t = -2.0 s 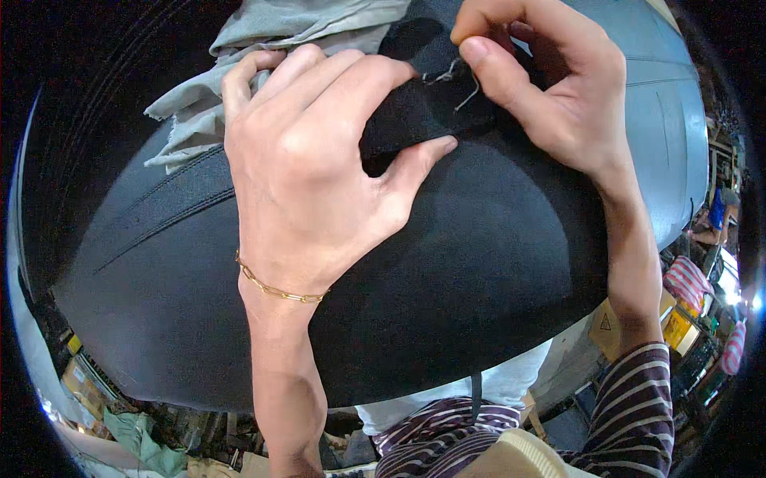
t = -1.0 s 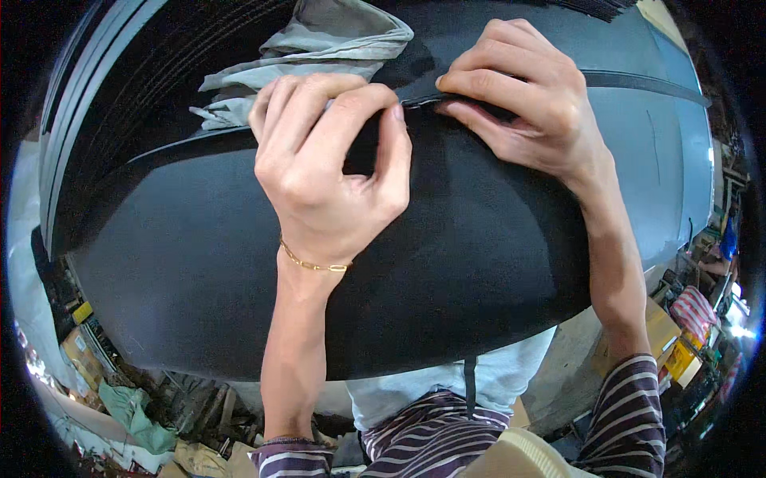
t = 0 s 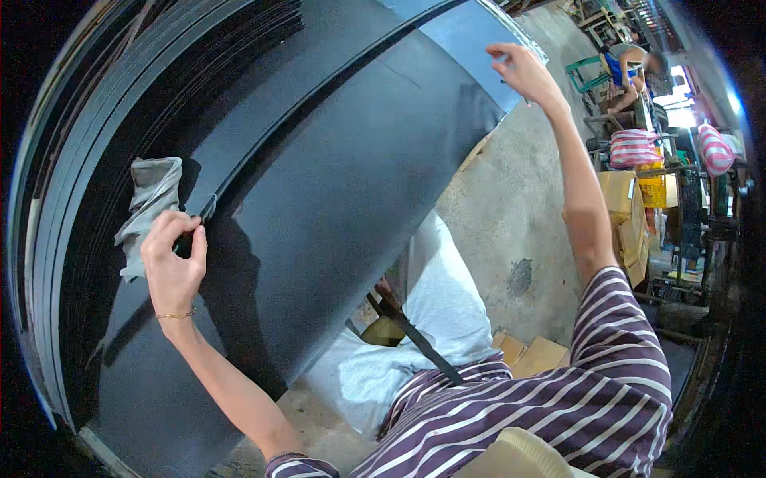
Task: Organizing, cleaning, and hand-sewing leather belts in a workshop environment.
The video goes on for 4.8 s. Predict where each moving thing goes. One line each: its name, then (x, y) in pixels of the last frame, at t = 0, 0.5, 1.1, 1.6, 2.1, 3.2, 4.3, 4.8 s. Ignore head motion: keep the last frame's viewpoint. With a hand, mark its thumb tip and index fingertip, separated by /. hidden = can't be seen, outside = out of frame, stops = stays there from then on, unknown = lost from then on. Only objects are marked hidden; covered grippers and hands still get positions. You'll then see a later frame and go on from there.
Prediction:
black stitched leather belt: (233, 177) (229, 183) (229, 205) (226, 210) (225, 217) (223, 217) (225, 212) (227, 208)
green smoldering incense coil piece: (498, 117) (513, 67) (244, 91) (208, 155) (217, 210) (220, 211) (211, 189) (215, 204)
left hand: (196, 227)/(191, 226) (203, 230)/(197, 223) (218, 249)/(215, 254) (213, 253)/(209, 249) (216, 251)/(210, 244) stops
right hand: (490, 62)/(487, 47) (515, 65)/(518, 66) (265, 56)/(265, 57) (212, 152)/(211, 153) (230, 197)/(232, 197) (234, 201)/(236, 201) (234, 168)/(234, 169) (231, 188)/(230, 187)

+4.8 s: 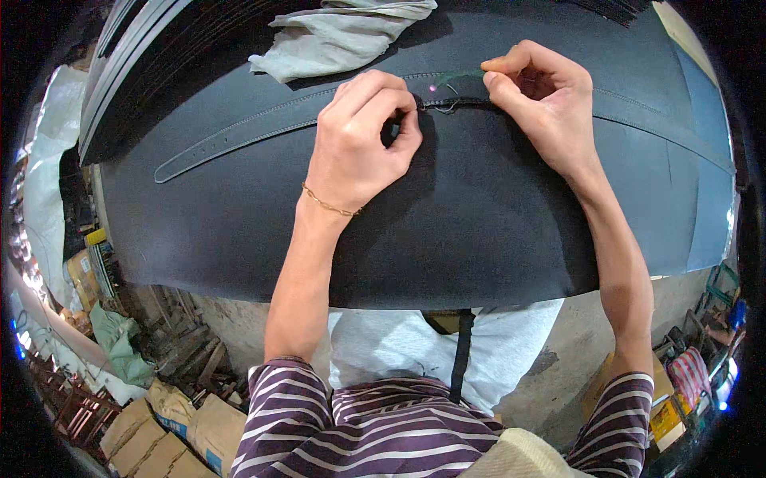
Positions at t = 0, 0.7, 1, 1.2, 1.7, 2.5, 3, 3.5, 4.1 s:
green smoldering incense coil piece: (462, 73) (454, 84) (452, 83) (452, 84) (451, 85) (486, 36) (629, 36) (697, 291) (702, 257)
left hand: (404, 115)/(408, 102) (393, 102)/(391, 93) (363, 82)/(361, 77) (383, 92)/(381, 86) (384, 97)/(388, 89) (403, 112)/(404, 104) (352, 103)/(353, 82) (359, 91)/(348, 101) (398, 92)/(379, 93)
right hand: (488, 77)/(485, 74) (478, 91)/(478, 89) (477, 91)/(477, 86) (477, 93)/(476, 88) (477, 94)/(477, 88) (519, 48)/(510, 41) (635, 76)/(628, 61) (701, 282)/(704, 272) (707, 234)/(712, 223)

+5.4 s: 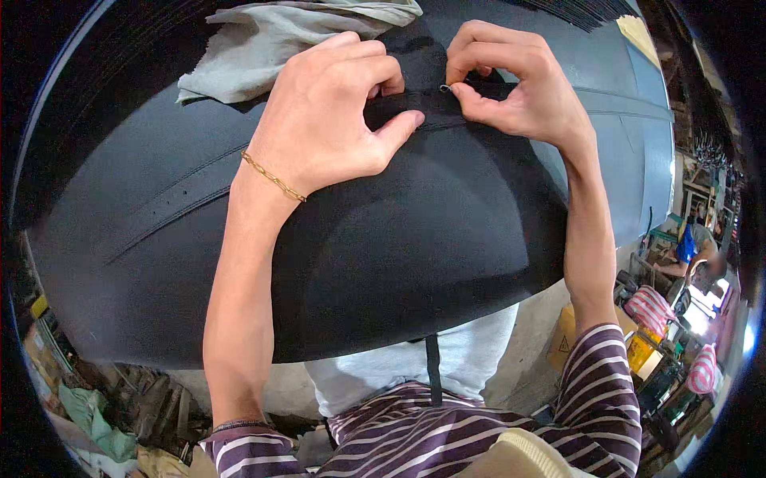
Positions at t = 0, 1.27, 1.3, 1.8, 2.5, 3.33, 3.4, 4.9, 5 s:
black stitched leather belt: (437, 110) (443, 99) (444, 98) (469, 104) (456, 107) (449, 108) stops
left hand: (400, 113)/(380, 92) (401, 109)/(375, 89) (402, 109)/(375, 89) (411, 113)/(445, 83) (404, 114)/(439, 90) (404, 112)/(424, 88) (404, 113)/(427, 91) (406, 114)/(420, 77) (406, 114)/(420, 76)
right hand: (461, 87)/(460, 79) (460, 76)/(467, 67) (460, 76)/(467, 67) (462, 51)/(448, 42) (467, 89)/(462, 78) stops

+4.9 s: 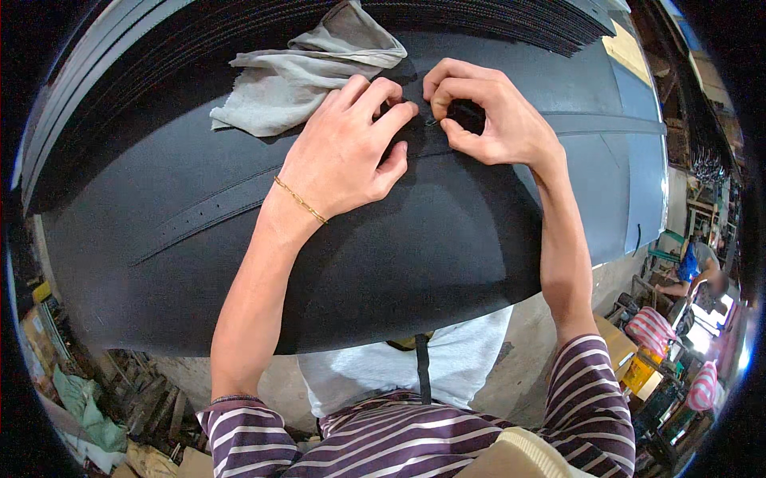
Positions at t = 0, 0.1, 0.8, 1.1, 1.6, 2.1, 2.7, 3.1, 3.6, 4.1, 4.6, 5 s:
right hand: (451, 120)/(451, 109) (448, 123)/(448, 112) (438, 130)/(439, 113) (441, 128)/(444, 113) (447, 114)/(453, 106) (443, 122)/(437, 107) (446, 117)/(445, 112) (449, 120)/(450, 114) (448, 121)/(443, 109) (441, 115)/(443, 108) (450, 118)/(451, 115) (452, 111)/(441, 93)

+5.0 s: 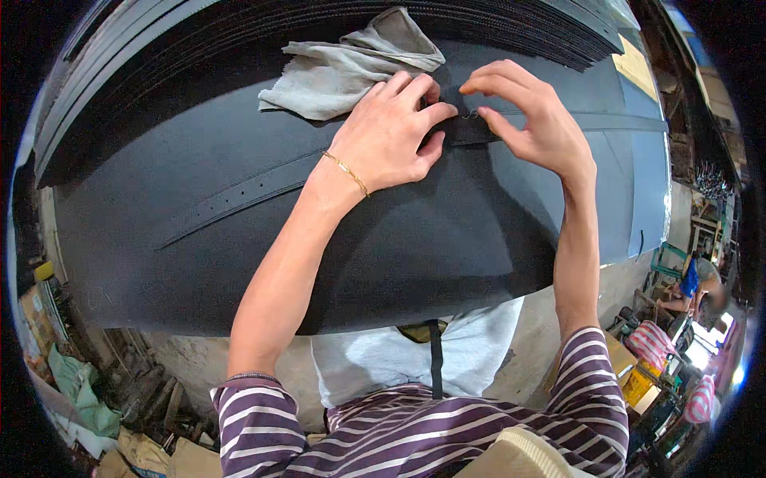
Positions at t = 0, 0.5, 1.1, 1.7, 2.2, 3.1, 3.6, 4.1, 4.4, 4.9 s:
black stitched leather belt: (467, 130) (465, 129) (471, 120) (472, 115) (485, 115) (467, 120) (471, 116) (477, 120) stops
left hand: (434, 134)/(447, 110) (445, 130)/(454, 106) (454, 126)/(462, 109) stops
right hand: (482, 110)/(474, 93) (483, 123)/(483, 115) (482, 110)/(487, 99) (480, 105)/(487, 99) (514, 100)/(509, 86) (479, 103)/(482, 96) (481, 106)/(485, 96) (491, 101)/(487, 84) (485, 103)/(488, 99) (482, 93)/(485, 88)

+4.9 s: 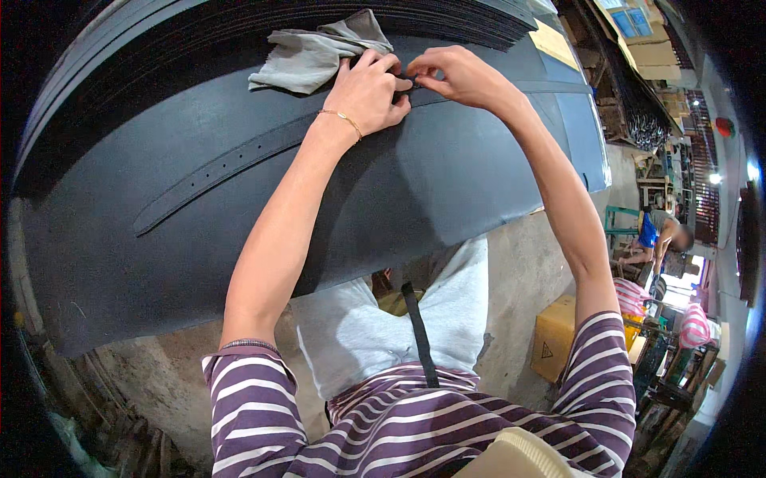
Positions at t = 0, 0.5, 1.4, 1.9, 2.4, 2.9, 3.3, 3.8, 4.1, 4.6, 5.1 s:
left hand: (401, 99)/(404, 85) (403, 98)/(405, 84) (401, 98)/(404, 85) (402, 96)/(406, 84) (404, 98)/(406, 85) (404, 99)/(406, 88) (396, 99)/(401, 87) (388, 102)/(404, 85) (370, 105)/(409, 89) (367, 100)/(391, 85) (366, 106)/(394, 94)
right hand: (420, 73)/(421, 70) (420, 78)/(424, 75) (418, 83)/(423, 73) (432, 69)/(433, 64) (419, 81)/(419, 78) (424, 85)/(424, 82) (432, 91)/(428, 90) (427, 69)/(419, 62) (417, 76)/(408, 67) (416, 75)/(422, 72) (424, 80)/(427, 75)

